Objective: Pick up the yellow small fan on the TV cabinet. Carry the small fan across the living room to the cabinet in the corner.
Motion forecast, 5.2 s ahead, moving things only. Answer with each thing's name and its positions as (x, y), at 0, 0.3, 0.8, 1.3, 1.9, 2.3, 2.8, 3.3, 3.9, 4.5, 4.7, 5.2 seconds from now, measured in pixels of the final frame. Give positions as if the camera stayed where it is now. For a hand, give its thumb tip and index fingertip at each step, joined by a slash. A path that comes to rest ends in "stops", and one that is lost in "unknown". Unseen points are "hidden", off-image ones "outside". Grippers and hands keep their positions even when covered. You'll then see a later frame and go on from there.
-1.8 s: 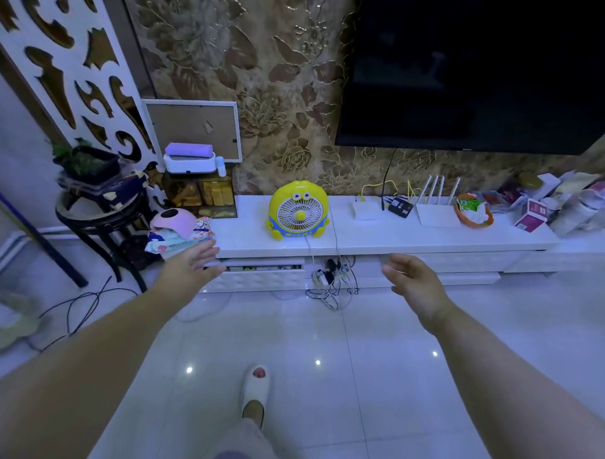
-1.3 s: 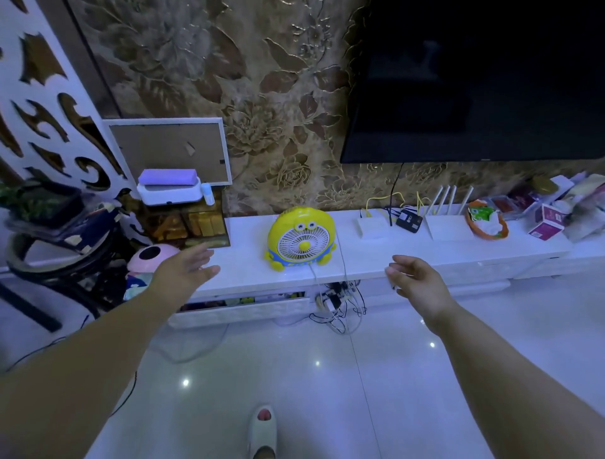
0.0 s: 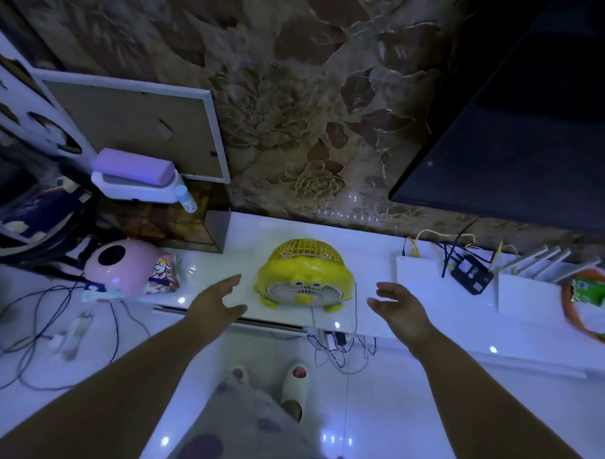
yellow and blue cartoon desk fan: (304, 276) (304, 276) (306, 275) (306, 279) (307, 272) (297, 248) (285, 193) (250, 157) outside hidden hidden hidden
left hand: (244, 309)/(238, 277) (262, 281)/(257, 253) (269, 286)/(267, 265) (266, 293)/(263, 271) (271, 285)/(266, 267) (266, 253)/(259, 240) (213, 199)/(221, 192) (98, 146)/(129, 133) (248, 397)/(306, 428) unknown
right hand: (368, 300)/(374, 288) (344, 282)/(354, 266) (333, 298)/(347, 270) (336, 301)/(344, 286) (336, 298)/(342, 283) (328, 265)/(332, 254) (343, 221)/(336, 211) (330, 220)/(323, 200) outside unknown

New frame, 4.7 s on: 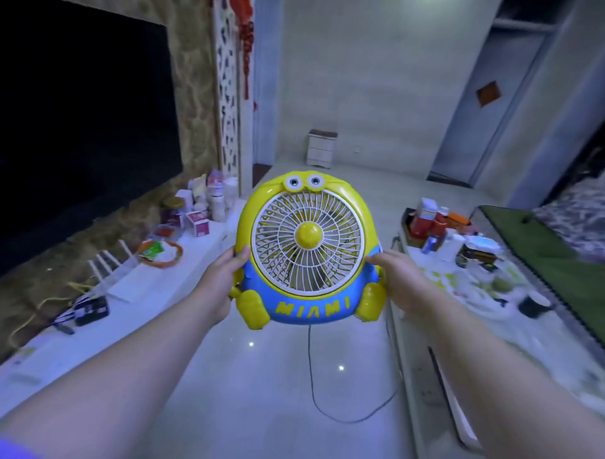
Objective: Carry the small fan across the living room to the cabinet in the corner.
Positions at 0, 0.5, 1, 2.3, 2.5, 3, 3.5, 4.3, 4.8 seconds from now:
yellow and blue cartoon desk fan: (308, 245) (356, 240) (335, 204) (342, 149) (343, 147) (333, 140) (321, 128) (329, 124) (341, 121)
left hand: (252, 247)/(261, 244) (305, 234)/(315, 234) (293, 196)/(300, 197) (315, 144)/(318, 146) (317, 142)/(319, 144) (311, 136)/(312, 138) (302, 124)/(303, 125) (313, 120)/(314, 120) (327, 119)/(327, 119)
right hand: (364, 260)/(357, 256) (406, 257)/(395, 253) (373, 219)/(368, 219) (367, 158)/(364, 160) (367, 155)/(365, 157) (354, 149)/(351, 150) (338, 136)/(337, 137) (345, 130)/(343, 132) (355, 126)/(354, 128)

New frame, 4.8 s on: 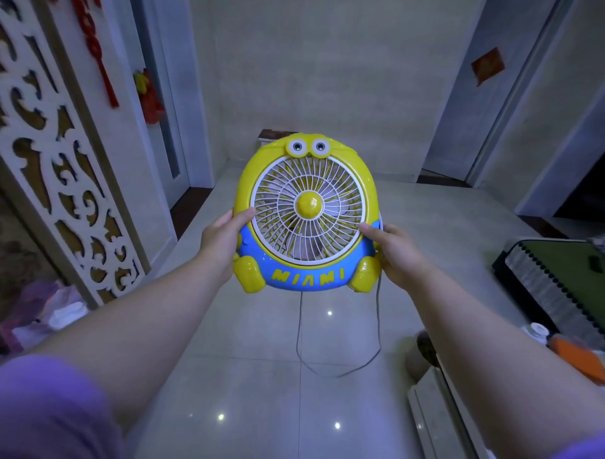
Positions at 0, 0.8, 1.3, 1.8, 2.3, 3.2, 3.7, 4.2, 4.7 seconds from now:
yellow and blue cartoon desk fan: (308, 211) (286, 157) (289, 146) (314, 132) (309, 130) (290, 119) (296, 111) (301, 107) (298, 100)
left hand: (256, 210)/(258, 207) (252, 150)/(254, 149) (261, 141)/(262, 141) (290, 130)/(290, 131) (288, 127)/(287, 128) (273, 115)/(273, 117) (282, 107)/(281, 109) (288, 103)/(287, 105) (286, 96)/(286, 97)
right hand: (359, 226)/(351, 225) (316, 171)/(315, 173) (315, 157)/(314, 159) (336, 138)/(335, 141) (328, 135)/(327, 138) (306, 123)/(306, 126) (311, 115)/(310, 117) (315, 109)/(314, 112) (310, 104)/(310, 106)

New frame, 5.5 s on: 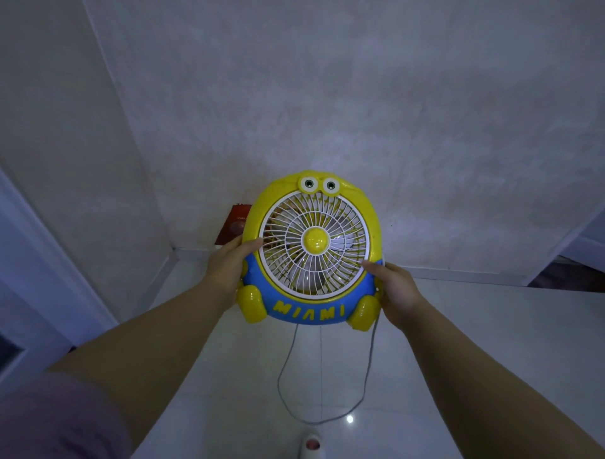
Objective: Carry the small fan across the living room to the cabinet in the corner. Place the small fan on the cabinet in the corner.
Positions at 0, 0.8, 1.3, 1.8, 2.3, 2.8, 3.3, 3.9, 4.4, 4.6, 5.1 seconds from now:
yellow and blue cartoon desk fan: (313, 247) (334, 187) (322, 165) (318, 148) (334, 142) (336, 143) (322, 156) (295, 174) (268, 188) (264, 195) (261, 200)
left hand: (262, 241)/(263, 235) (296, 183)/(293, 182) (291, 159)/(290, 160) (293, 140)/(292, 144) (310, 137)/(310, 138) (315, 142)/(312, 142) (308, 154)/(303, 153) (279, 175)/(277, 170) (254, 183)/(246, 187) (246, 194)/(241, 194) (242, 206)/(238, 204)
right hand: (362, 265)/(357, 261) (372, 196)/(367, 197) (352, 173)/(349, 174) (344, 156)/(343, 156) (356, 149)/(355, 150) (355, 140)/(356, 150) (340, 159)/(341, 163) (314, 182)/(317, 179) (285, 199)/(290, 195) (281, 205)/(284, 198) (279, 205)/(281, 199)

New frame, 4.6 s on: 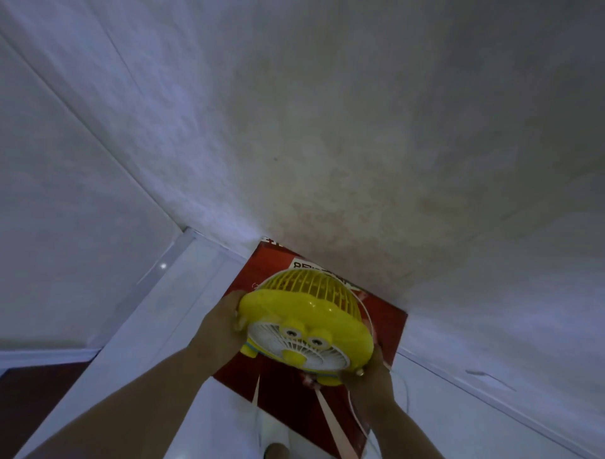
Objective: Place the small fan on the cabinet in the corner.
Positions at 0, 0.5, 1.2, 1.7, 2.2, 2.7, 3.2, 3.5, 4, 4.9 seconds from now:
yellow and blue cartoon desk fan: (305, 325) (294, 334) (300, 338) (301, 344) (300, 353) (294, 352) (296, 349) (302, 353) (308, 362) (307, 363)
left hand: (251, 328)/(250, 303) (238, 341)/(239, 313) (255, 360)/(261, 313) (273, 371)/(272, 327) (318, 452)/(286, 415) outside outside outside outside (402, 440)/(392, 428)
right hand: (338, 372)/(355, 345) (330, 375)/(342, 361) (338, 385)/(343, 352) (352, 375)/(342, 355) (352, 386)/(337, 366) (336, 391)/(327, 343) (336, 387)/(327, 338) (346, 385)/(332, 337) (353, 378)/(336, 342) (386, 357)/(371, 361)

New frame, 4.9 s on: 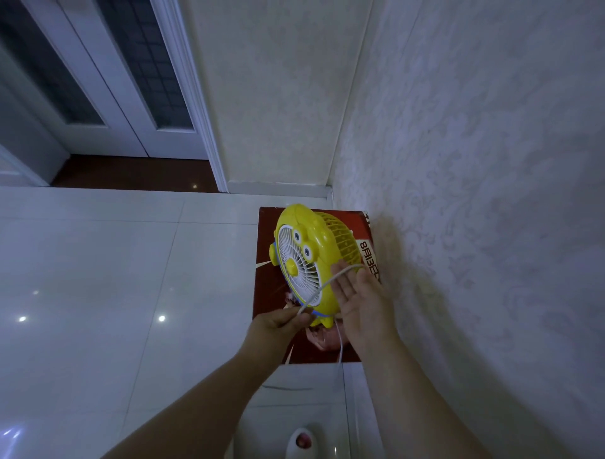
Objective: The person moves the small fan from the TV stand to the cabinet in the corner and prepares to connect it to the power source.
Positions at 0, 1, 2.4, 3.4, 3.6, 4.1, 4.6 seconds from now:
left hand: (309, 319)/(312, 309) (166, 314)/(183, 307) outside outside outside outside outside/(277, 452)
right hand: (358, 266)/(348, 259) (339, 249)/(328, 242) outside outside outside outside outside

